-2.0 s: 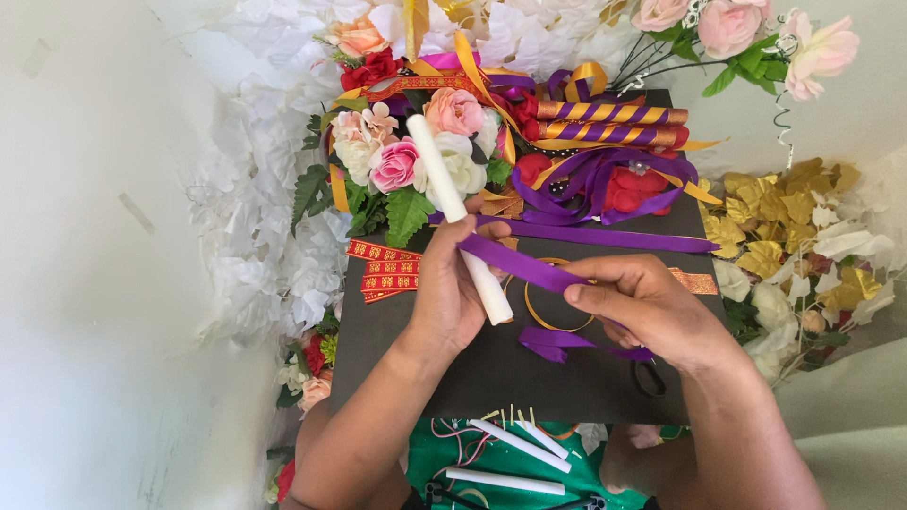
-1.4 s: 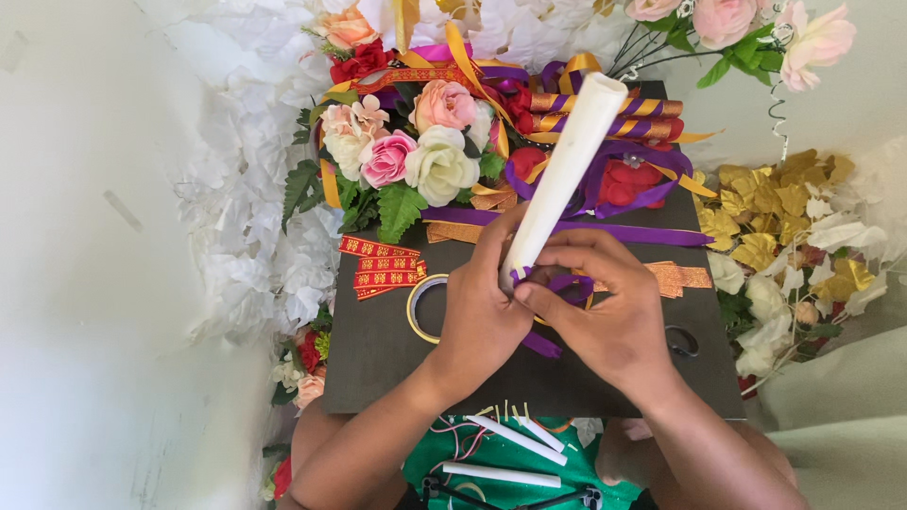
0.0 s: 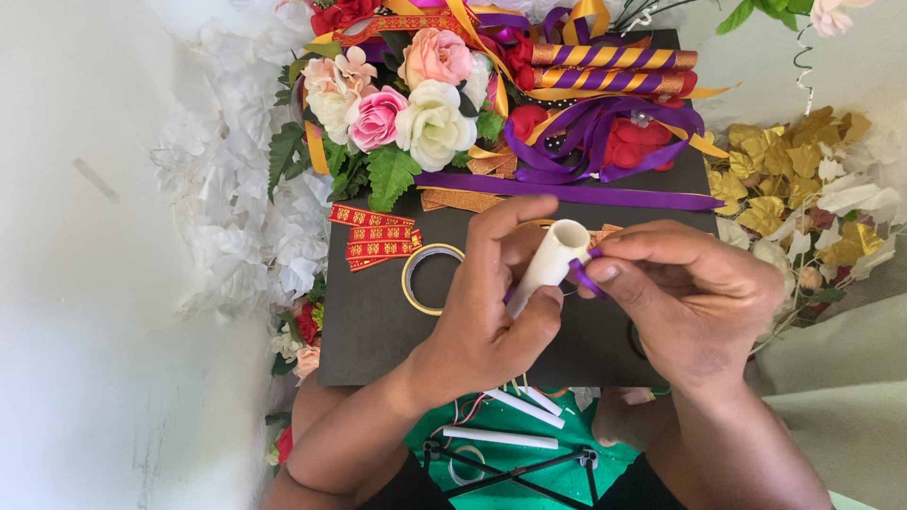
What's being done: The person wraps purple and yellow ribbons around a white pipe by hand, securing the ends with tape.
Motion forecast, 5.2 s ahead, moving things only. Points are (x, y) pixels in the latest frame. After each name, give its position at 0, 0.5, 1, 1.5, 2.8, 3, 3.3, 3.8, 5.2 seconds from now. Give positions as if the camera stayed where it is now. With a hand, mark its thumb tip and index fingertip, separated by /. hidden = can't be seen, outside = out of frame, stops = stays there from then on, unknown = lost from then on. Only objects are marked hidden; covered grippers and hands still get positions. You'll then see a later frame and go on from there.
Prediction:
white pipe: (539, 280) (543, 283) (521, 287) (491, 291) (485, 294) (478, 296) (482, 297) (476, 305) (529, 314)
purple satin ribbon: (585, 278) (573, 274) (573, 263) (535, 325) (532, 310) (534, 316) (530, 315) (533, 324) (575, 271)
left hand: (556, 288)/(552, 207) (566, 281)/(582, 210) (565, 272)/(566, 222) (529, 264)/(547, 244) (512, 275)/(548, 244) (520, 266)/(545, 247) (511, 278)/(546, 242) (521, 275)/(543, 246) (572, 281)/(567, 209)
right hand: (594, 262)/(616, 245) (587, 260)/(618, 239) (577, 253)/(591, 237) (554, 271)/(564, 265) (548, 275)/(556, 265) (547, 279)/(555, 270) (548, 276)/(555, 263) (542, 282)/(552, 270) (568, 256)/(585, 222)

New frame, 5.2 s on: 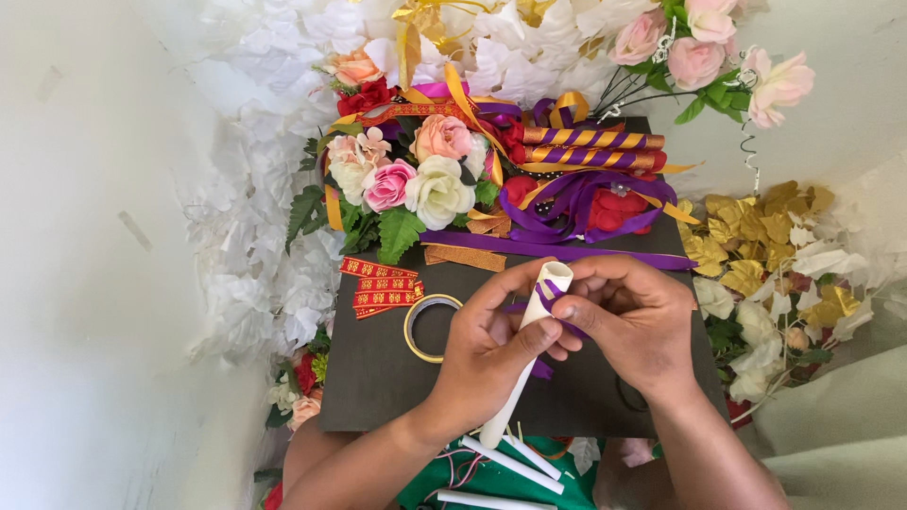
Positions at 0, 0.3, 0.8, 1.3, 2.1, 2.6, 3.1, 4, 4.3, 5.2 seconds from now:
white pipe: (522, 354) (517, 350) (513, 328) (489, 330) (490, 338) (488, 343) (490, 341) (499, 340) stops
left hand: (557, 325)/(553, 264) (544, 312)/(548, 269) (551, 318)/(543, 255) (541, 305)/(549, 265) (538, 315)/(550, 290) (539, 318)/(546, 274) (539, 322)/(550, 285) (549, 324)/(551, 289) (545, 324)/(553, 285) (543, 326)/(543, 274)
right hand: (555, 305)/(569, 275) (558, 302)/(564, 286) (557, 298)/(577, 252) (553, 304)/(563, 281) (556, 311)/(566, 286) stops

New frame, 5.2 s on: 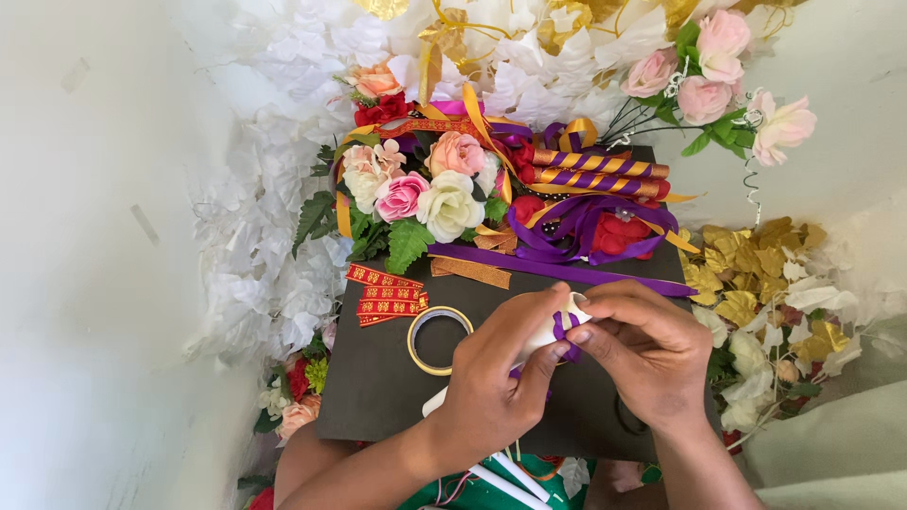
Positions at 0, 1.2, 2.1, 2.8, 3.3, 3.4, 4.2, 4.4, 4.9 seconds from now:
white pipe: (513, 354) (511, 355) (522, 345) (525, 359) (524, 344) (527, 360) (526, 369) (529, 368) (535, 341)
purple satin ribbon: (568, 341) (566, 343) (581, 342) (561, 355) (548, 341) (561, 328) stops
left hand: (557, 343)/(560, 292) (558, 343)/(565, 306) (564, 340)/(560, 291) (533, 316)/(540, 305) (549, 338)/(545, 317) (576, 369)/(553, 303) (570, 348)/(566, 285) (570, 346)/(566, 283) (560, 334)/(559, 287)
right hand: (576, 333)/(582, 309) (574, 335)/(582, 314) (577, 322)/(592, 272) (554, 340)/(557, 299) (554, 349)/(560, 307) (565, 341)/(571, 299) (569, 336)/(574, 300) (565, 334)/(572, 306) (564, 326)/(571, 304)

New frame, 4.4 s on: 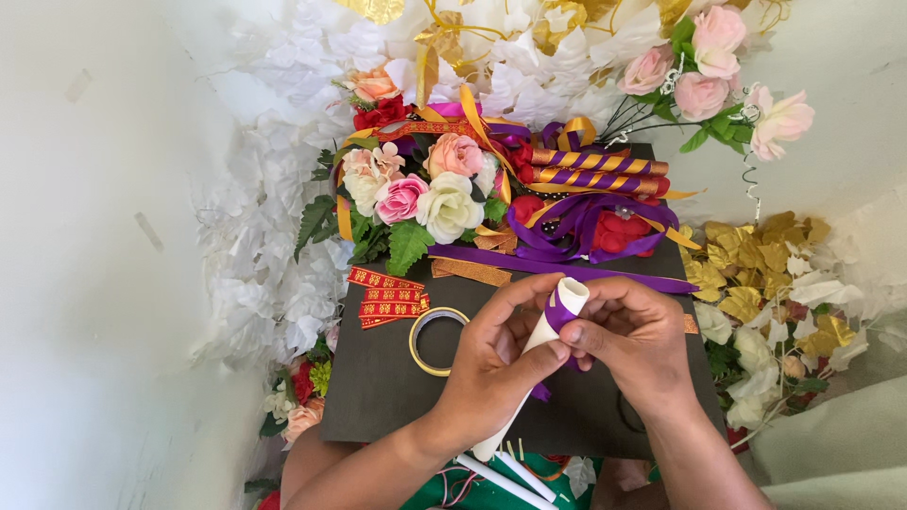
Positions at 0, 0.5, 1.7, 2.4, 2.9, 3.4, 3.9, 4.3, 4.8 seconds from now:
white pipe: (529, 366) (535, 338) (540, 337) (544, 333) (539, 332) (542, 330) (541, 333) (544, 328) (541, 323)
purple satin ribbon: (563, 326) (564, 326) (558, 311) (556, 311) (553, 308) stops
left hand: (569, 343)/(564, 280) (559, 331)/(558, 284) (566, 331)/(562, 281) (562, 329)/(559, 278) (555, 325)/(550, 278) (560, 332)/(553, 270) (562, 337)/(549, 284) (553, 326)/(553, 277) (551, 327)/(553, 270)
right hand: (565, 331)/(572, 303) (564, 323)/(571, 302) (561, 315)/(574, 300) stops

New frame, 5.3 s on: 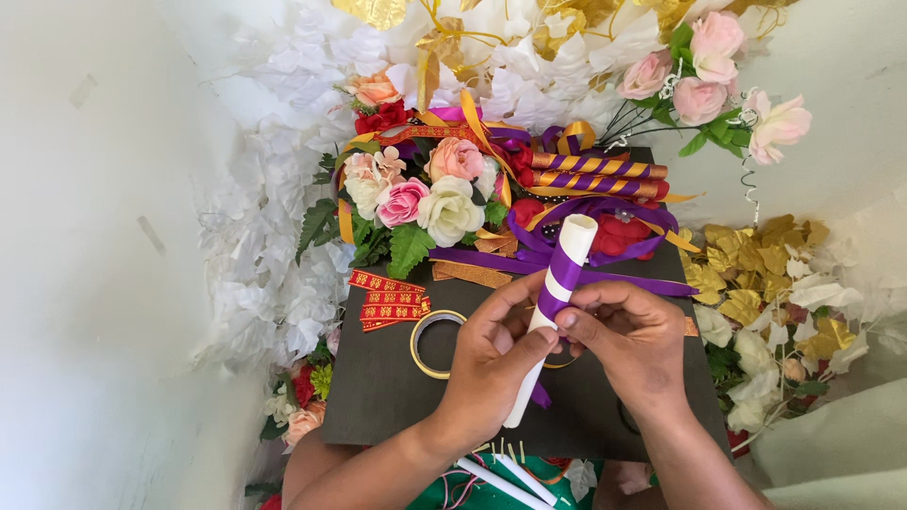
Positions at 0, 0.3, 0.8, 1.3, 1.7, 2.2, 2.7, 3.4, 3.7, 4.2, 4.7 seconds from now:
white pipe: (544, 320) (550, 316) (550, 312) (553, 305) (553, 305) (551, 308) (546, 309) (558, 301) (557, 301) (558, 294) (565, 290)

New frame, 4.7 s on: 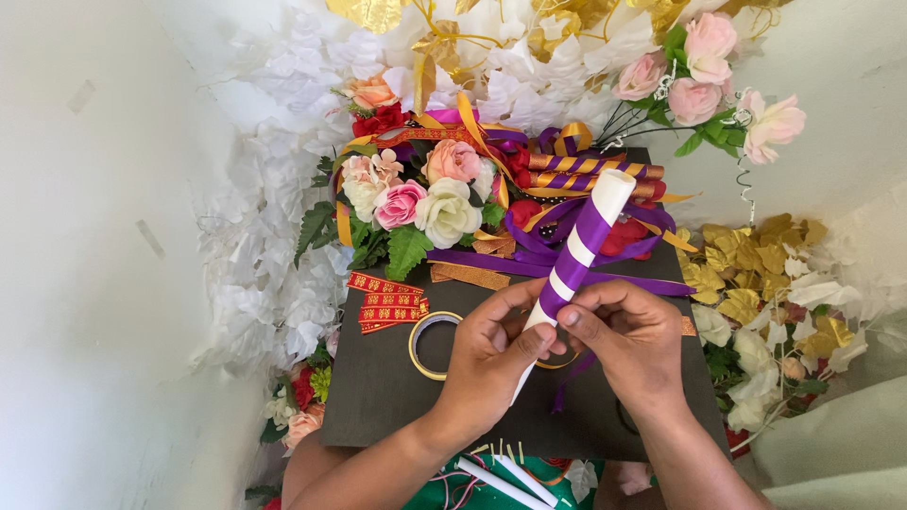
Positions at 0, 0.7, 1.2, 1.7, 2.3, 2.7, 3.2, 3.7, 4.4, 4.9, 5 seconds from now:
white pipe: (560, 289) (558, 285) (562, 281) (564, 271) (563, 270) (563, 264) (566, 255) (568, 245) (581, 229) (589, 224) (586, 217)
purple satin ribbon: (556, 297) (558, 283) (562, 278) (563, 276) (562, 274) (561, 273) (565, 258) (568, 245) (575, 243) stops

